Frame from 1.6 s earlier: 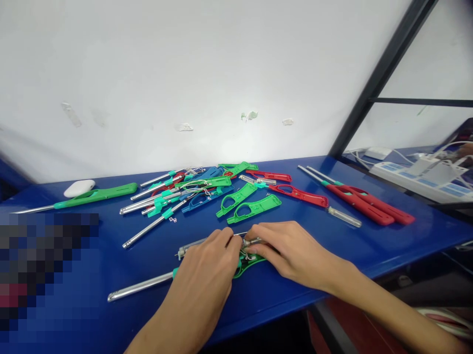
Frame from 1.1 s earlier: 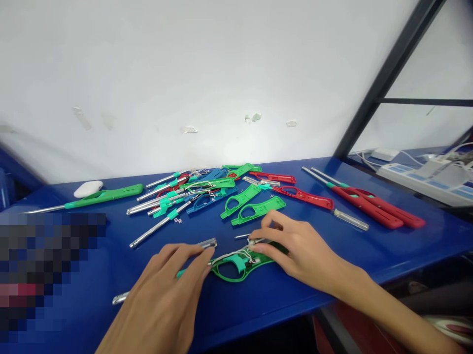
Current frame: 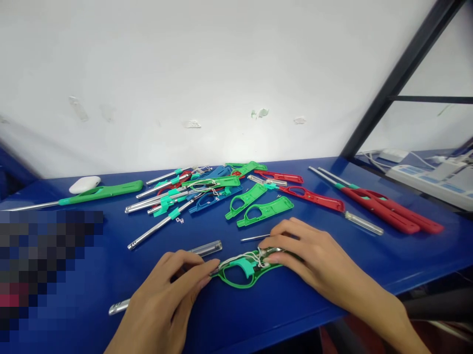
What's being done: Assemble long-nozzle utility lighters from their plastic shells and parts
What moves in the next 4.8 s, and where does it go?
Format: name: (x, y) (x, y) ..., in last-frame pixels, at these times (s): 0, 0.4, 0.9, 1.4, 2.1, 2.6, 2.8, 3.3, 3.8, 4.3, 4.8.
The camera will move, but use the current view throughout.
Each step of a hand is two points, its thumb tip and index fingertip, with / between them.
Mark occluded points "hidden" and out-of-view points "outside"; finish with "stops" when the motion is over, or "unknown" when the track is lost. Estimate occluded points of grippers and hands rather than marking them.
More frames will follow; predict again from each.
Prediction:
green long-nozzle lighter: (234, 270) (235, 270) (235, 271) (236, 272) (236, 273) (236, 273) (236, 273) (238, 277) (237, 277) stops
clear fuel canister: (272, 251) (278, 247) (274, 250) (273, 257) hidden hidden hidden (276, 263) hidden hidden hidden
left hand: (207, 273)/(221, 264) (202, 277)/(222, 261) (199, 280)/(221, 265) (218, 274)/(225, 255) (195, 284)/(217, 268) (195, 281)/(219, 268) (196, 283)/(220, 267) (196, 284)/(219, 271) (198, 280)/(225, 270) (196, 283)/(225, 277) (201, 290)/(223, 277)
right hand: (269, 255)/(260, 254) (274, 249)/(264, 249) (275, 251)/(263, 252) (275, 255)/(261, 254) (283, 255)/(259, 260) (285, 255)/(260, 262) (285, 254)/(260, 264) (282, 273)/(274, 272) (256, 298)/(243, 260) (254, 296)/(246, 281) (259, 284)/(246, 266)

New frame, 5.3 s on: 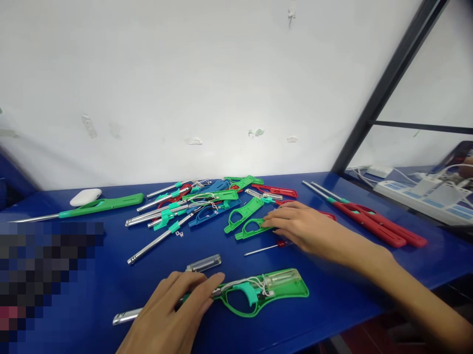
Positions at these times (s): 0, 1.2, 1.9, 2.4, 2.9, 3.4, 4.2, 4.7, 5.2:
green plastic shell half: (260, 225) (262, 274) (267, 280) (266, 284) (263, 287) (263, 287) (264, 290) (261, 285) (258, 292)
left hand: (211, 305)/(223, 278) (186, 312)/(205, 283) (204, 300)/(215, 283) (214, 287)/(214, 297) (219, 295)/(215, 275) (216, 293)/(220, 279) (204, 298)/(225, 301) (181, 313)/(224, 284) (197, 310)/(227, 291)
right hand: (277, 226)/(262, 231) (270, 266)/(262, 264) (287, 284)/(272, 268) (284, 293)/(269, 273) (281, 294)/(266, 273) (278, 301)/(260, 279) (276, 301)/(258, 279) (270, 303)/(252, 273) (262, 309)/(255, 290)

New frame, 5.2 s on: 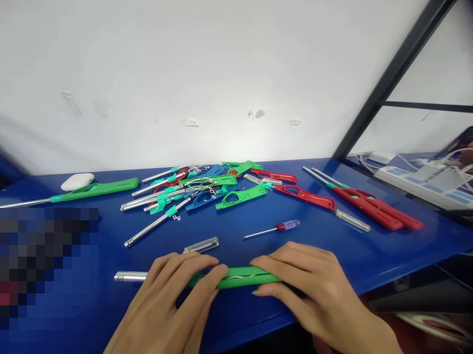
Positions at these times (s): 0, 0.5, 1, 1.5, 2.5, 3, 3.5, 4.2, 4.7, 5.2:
green long-nozzle lighter: (236, 278) (238, 279) (236, 283) (236, 286) (238, 286) (240, 300) (236, 290) (230, 286) (227, 284) (224, 282)
green plastic shell half: (255, 271) (255, 273) (250, 277) (251, 281) (259, 282) (262, 293) (267, 282) (258, 278) (252, 274) (246, 270)
left hand: (194, 288)/(224, 270) (196, 301)/(234, 284) (178, 294)/(226, 283) (182, 299)/(223, 277) (186, 297)/(216, 274) unknown
right hand: (258, 287)/(252, 269) (258, 289)/(252, 270) (255, 295)/(250, 273) (258, 297)/(249, 280) (269, 292)/(258, 283) (270, 306)/(255, 290) (267, 279)/(255, 265) (278, 204)/(265, 200) (241, 189)/(239, 183) (245, 182)/(245, 177)

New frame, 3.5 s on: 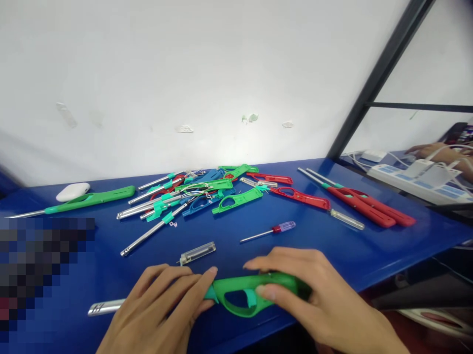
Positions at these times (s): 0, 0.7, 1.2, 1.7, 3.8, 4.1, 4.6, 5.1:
green long-nozzle lighter: (232, 294) (227, 291) (223, 289) (220, 287) (219, 277) stops
green plastic shell half: (262, 285) (254, 282) (248, 278) (242, 274) hidden hidden hidden hidden
right hand: (262, 282)/(251, 268) (273, 206)/(261, 203) (238, 193)/(235, 186) (241, 185)/(241, 181) (255, 257)/(260, 262) (254, 257)/(258, 261) stops

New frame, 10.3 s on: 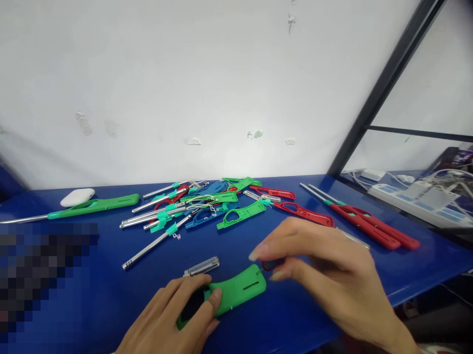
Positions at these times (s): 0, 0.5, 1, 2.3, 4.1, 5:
green long-nozzle lighter: hidden hidden (225, 295) (221, 319) (286, 225) (334, 213)
small screwdriver with red and purple handle: (268, 265) (270, 253) (270, 257) (280, 236) stops
right hand: (263, 252)/(248, 249) (272, 234)/(255, 222) (268, 242)/(250, 228) (252, 353)/(226, 333) (294, 243)/(293, 213) (333, 206)/(323, 205)

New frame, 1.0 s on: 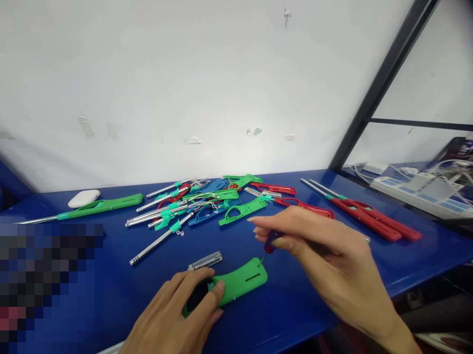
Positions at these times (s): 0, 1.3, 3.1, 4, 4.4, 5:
green long-nozzle lighter: (228, 287) (224, 309) (285, 220) (335, 207) (314, 191) (314, 191)
small screwdriver with red and purple handle: (268, 249) (280, 231) stops
red plastic shell half: (306, 206) (306, 206) (306, 206) (306, 206) (301, 206) (262, 272)
right hand: (267, 235)/(249, 221) (255, 340)/(229, 322) (294, 237)/(292, 208) (333, 200)/(323, 200) (304, 210)/(293, 204) (269, 282)/(259, 271)

